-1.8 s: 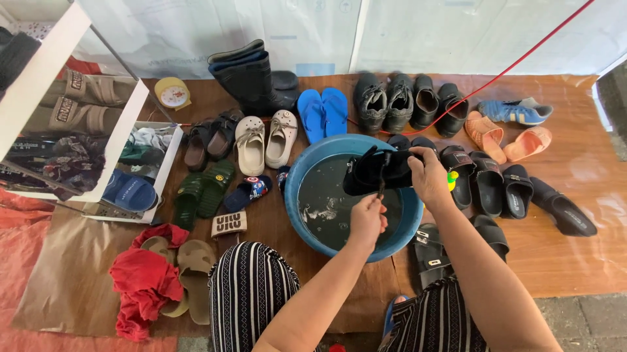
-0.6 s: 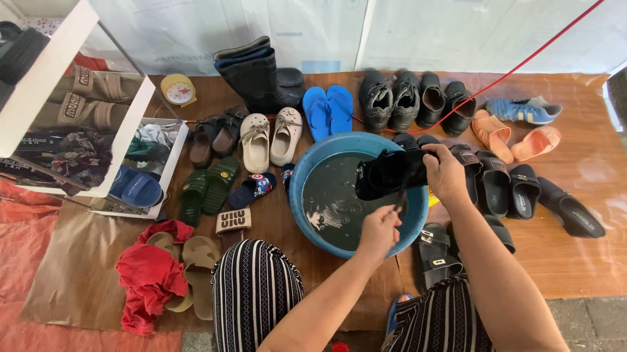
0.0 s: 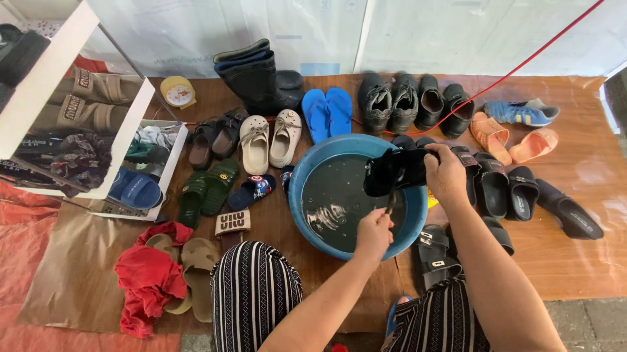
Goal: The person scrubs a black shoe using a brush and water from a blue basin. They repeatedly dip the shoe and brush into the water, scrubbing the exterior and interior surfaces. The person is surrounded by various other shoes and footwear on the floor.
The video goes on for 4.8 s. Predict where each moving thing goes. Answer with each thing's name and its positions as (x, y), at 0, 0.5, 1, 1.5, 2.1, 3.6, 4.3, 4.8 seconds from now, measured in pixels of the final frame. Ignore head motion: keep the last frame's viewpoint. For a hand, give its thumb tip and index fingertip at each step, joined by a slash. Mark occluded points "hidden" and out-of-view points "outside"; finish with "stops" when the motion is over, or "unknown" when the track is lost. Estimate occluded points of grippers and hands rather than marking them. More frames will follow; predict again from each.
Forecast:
black buckled slide sandal: (399, 170) (396, 169) (394, 169) (390, 174) (395, 174) (417, 168) (404, 173) (392, 175)
dark toothbrush-style scrub brush: (392, 198) (378, 194) (372, 193) (377, 200) (365, 196) hidden (402, 194) (401, 198)
left hand: (384, 216)/(388, 211) (373, 212)/(379, 210) (369, 211)/(377, 208) (375, 208)/(379, 204) (363, 208)/(365, 205) (339, 237)/(343, 245) (397, 205)/(400, 198) (398, 210)/(397, 204)
right hand: (429, 152)/(426, 146) (431, 152)/(427, 144) (429, 152)/(424, 144) (427, 154)/(421, 147) (428, 155)/(423, 146) (444, 150)/(445, 143) (431, 154)/(430, 147) (425, 154)/(423, 147)

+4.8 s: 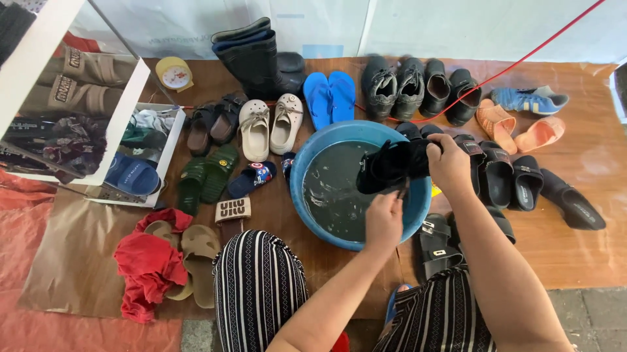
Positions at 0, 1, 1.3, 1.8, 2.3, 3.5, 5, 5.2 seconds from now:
black buckled slide sandal: (396, 165) (405, 163) (405, 159) (405, 165) (400, 164) (399, 165) (408, 161) (402, 162)
dark toothbrush-style scrub brush: (404, 189) (395, 187) (396, 185) (393, 186) (391, 184) (393, 188) (400, 189) (389, 184)
left hand: (401, 201)/(400, 195) (392, 203)/(392, 200) (390, 202)/(392, 199) (388, 205)/(391, 201) (388, 201)/(392, 197) (390, 201)/(393, 197) (390, 199)/(393, 198) (385, 201)/(385, 195)

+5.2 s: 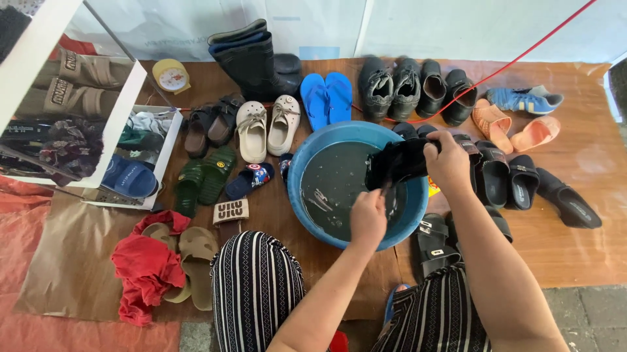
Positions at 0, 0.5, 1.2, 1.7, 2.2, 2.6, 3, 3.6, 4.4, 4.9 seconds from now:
dark toothbrush-style scrub brush: (387, 184) (402, 187) (382, 182) (384, 185) (400, 189) (404, 189) (403, 188) (367, 170) (377, 184) (378, 188)
left hand: (383, 201)/(383, 195) (397, 200)/(397, 192) (378, 197)/(376, 190) (384, 197)/(380, 188) (395, 201)/(393, 190) (397, 204)/(395, 193) (397, 204)/(396, 193) (364, 193)/(362, 185) (374, 197)/(374, 190) (373, 199)/(373, 191)
right hand: (428, 144)/(429, 136) (424, 146)/(424, 139) (422, 148)/(421, 139) (422, 147)/(420, 140) (423, 149)/(423, 142) (428, 145)/(430, 138) (432, 145)/(432, 138) (441, 140)/(441, 132) (426, 147)/(426, 139) (432, 144)/(431, 137)

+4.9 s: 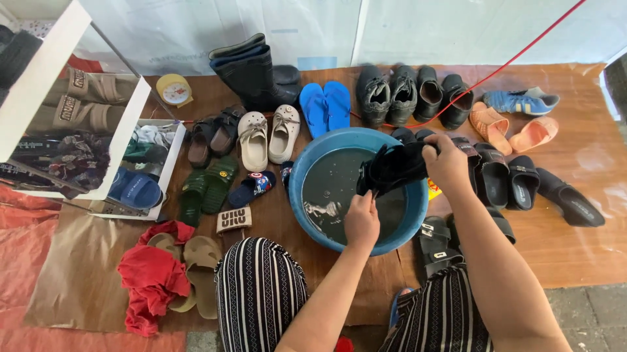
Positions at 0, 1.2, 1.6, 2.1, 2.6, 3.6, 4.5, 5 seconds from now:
black buckled slide sandal: (395, 168) (412, 157) (409, 154) (397, 159) (396, 160) (409, 158) (406, 154) (412, 164)
dark toothbrush-style scrub brush: (376, 191) hidden (365, 186) (379, 187) (365, 181) (359, 191) (340, 191) (350, 196)
left hand: (372, 202)/(371, 194) (345, 234)/(348, 243) (360, 202)/(360, 195) (375, 201)/(375, 193) (363, 202)/(360, 196) (353, 202)/(358, 199) (340, 209)/(341, 206) (347, 212)/(348, 213)
right hand: (426, 146)/(425, 139) (445, 142)/(446, 135) (447, 141)/(447, 134) (433, 145)/(433, 137) (428, 146)/(427, 137) (452, 143)/(448, 134) (449, 142)/(447, 133) (441, 151)/(440, 139)

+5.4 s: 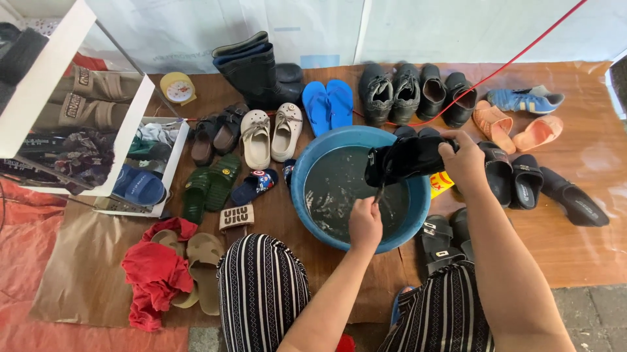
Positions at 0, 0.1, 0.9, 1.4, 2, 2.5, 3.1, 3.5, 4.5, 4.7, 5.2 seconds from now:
black buckled slide sandal: (408, 158) (406, 157) (397, 161) (397, 161) (391, 169) (399, 167) (411, 166) (396, 169) (392, 159) (390, 161) (396, 153)
dark toothbrush-style scrub brush: (379, 190) (367, 185) (368, 185) (382, 188) (381, 180) (355, 167) (368, 172) (377, 176) (384, 179) (396, 184) (384, 179)
left hand: (372, 204)/(373, 201) (361, 202)/(362, 199) (364, 202)/(364, 198) (378, 201)/(380, 199) (375, 200)/(376, 196) (353, 196)/(351, 189) (350, 219)/(349, 222) (366, 198)/(368, 194) (381, 197)/(381, 191) (392, 198)/(392, 189) (377, 199)/(376, 192)
right hand: (442, 145)/(440, 135) (441, 145)/(440, 135) (432, 147)/(431, 137) (427, 150)/(424, 137) (417, 153)/(413, 142) (426, 149)/(426, 139) (436, 148)/(443, 132) (417, 147)/(425, 133) (416, 142)/(434, 129) (417, 142)/(436, 128) (425, 139)/(444, 123)

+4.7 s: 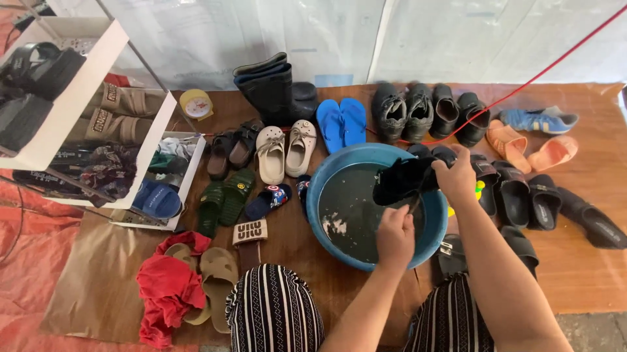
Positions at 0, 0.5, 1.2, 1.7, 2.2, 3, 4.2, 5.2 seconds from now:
black buckled slide sandal: (408, 180) (415, 173) (409, 175) (417, 170) (406, 182) (416, 182) (429, 186) (410, 188)
dark toothbrush-style scrub brush: (413, 203) (401, 197) (396, 200) (390, 199) (391, 203) (378, 202) (373, 191) (414, 211)
left hand: (410, 217)/(409, 208) (393, 218)/(392, 211) (388, 212)/(391, 206) (385, 213)/(386, 208) (390, 211)/(390, 206) (370, 218)/(370, 215) (362, 210)/(362, 204) (410, 223)/(409, 214)
right hand: (436, 162)/(454, 149) (444, 159)/(463, 144) (452, 159)/(467, 142) (455, 161)/(474, 141) (441, 163)/(457, 142) (442, 163)/(464, 137) (457, 169)/(479, 147) (438, 168)/(458, 149)

